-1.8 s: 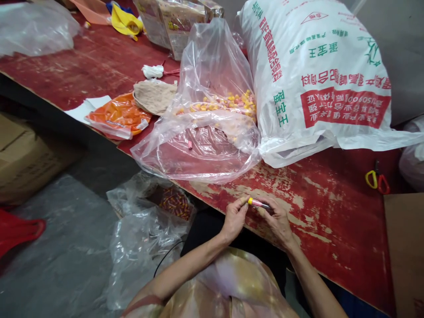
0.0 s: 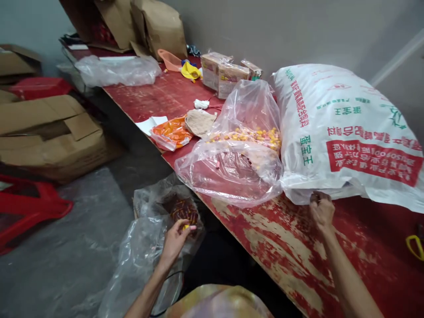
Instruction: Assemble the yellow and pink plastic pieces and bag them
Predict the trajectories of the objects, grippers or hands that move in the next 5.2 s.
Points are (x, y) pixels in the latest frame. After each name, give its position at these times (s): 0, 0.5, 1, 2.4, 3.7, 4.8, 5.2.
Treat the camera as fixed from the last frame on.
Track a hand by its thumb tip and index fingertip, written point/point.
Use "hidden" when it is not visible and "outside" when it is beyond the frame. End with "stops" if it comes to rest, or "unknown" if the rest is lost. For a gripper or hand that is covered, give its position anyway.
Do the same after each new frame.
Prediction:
yellow and pink plastic piece: hidden hidden hidden (270, 231) (207, 226) hidden hidden
clear plastic tube: hidden hidden (303, 207) (277, 239) (215, 229) hidden hidden
yellow and pink plastic piece: hidden hidden hidden (249, 162) (249, 162) (256, 195) (271, 225)
clear plastic tube: hidden hidden hidden hidden hidden (290, 222) (291, 233)
left hand: (193, 226)/(192, 222) (235, 163)/(239, 161) (244, 158)/(244, 158) (267, 233)/(273, 228) (210, 227)/(208, 224) (252, 195)/(255, 192) (269, 228)/(267, 221)

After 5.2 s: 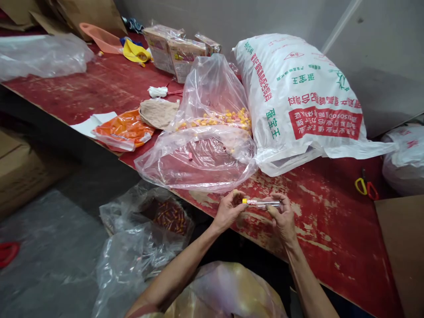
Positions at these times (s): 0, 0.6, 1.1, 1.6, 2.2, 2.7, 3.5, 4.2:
yellow and pink plastic piece: (248, 201) (258, 212) (276, 223) (236, 217) hidden hidden hidden hidden
clear plastic tube: (268, 203) (265, 217) (255, 218) (244, 219) hidden hidden hidden hidden
yellow and pink plastic piece: hidden hidden hidden hidden hidden hidden (205, 151) (245, 187)
clear plastic tube: hidden hidden hidden hidden hidden hidden (286, 166) (263, 202)
left hand: (248, 204)/(245, 199) (254, 215)/(260, 209) (250, 216)/(257, 208) (235, 216)/(238, 214) (194, 182)/(199, 181) (227, 149)/(231, 149) (213, 156)/(213, 156) (246, 187)/(242, 182)
right hand: (268, 205)/(272, 198) (260, 216)/(257, 209) (275, 224)/(274, 228) (259, 213)/(251, 210) (273, 157)/(279, 149) (271, 161)/(275, 162) (280, 166)/(282, 164) (257, 203)/(256, 194)

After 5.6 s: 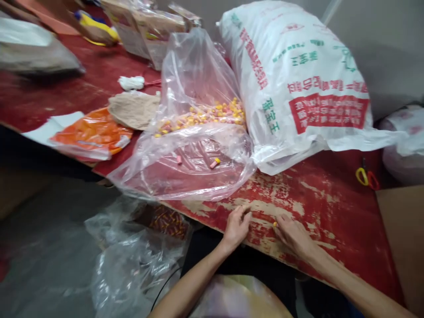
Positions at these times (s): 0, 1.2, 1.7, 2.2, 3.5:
yellow and pink plastic piece: hidden hidden hidden (216, 195) (280, 228)

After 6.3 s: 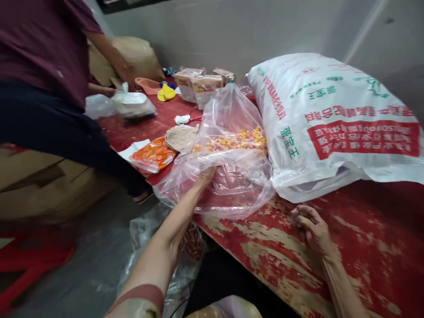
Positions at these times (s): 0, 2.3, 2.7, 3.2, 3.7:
right hand: (300, 216)/(299, 208) (235, 280)/(234, 263) (253, 245)/(251, 231) (310, 203)/(306, 199) unknown

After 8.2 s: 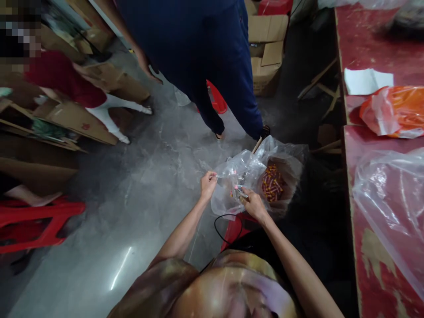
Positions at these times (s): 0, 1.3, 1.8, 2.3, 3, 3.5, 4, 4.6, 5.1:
crumpled clear plastic bag: (230, 181) (256, 185) stops
left hand: (214, 178)/(217, 175) outside outside outside outside outside outside (310, 198)/(308, 189) outside
right hand: (241, 197)/(237, 192) outside unknown

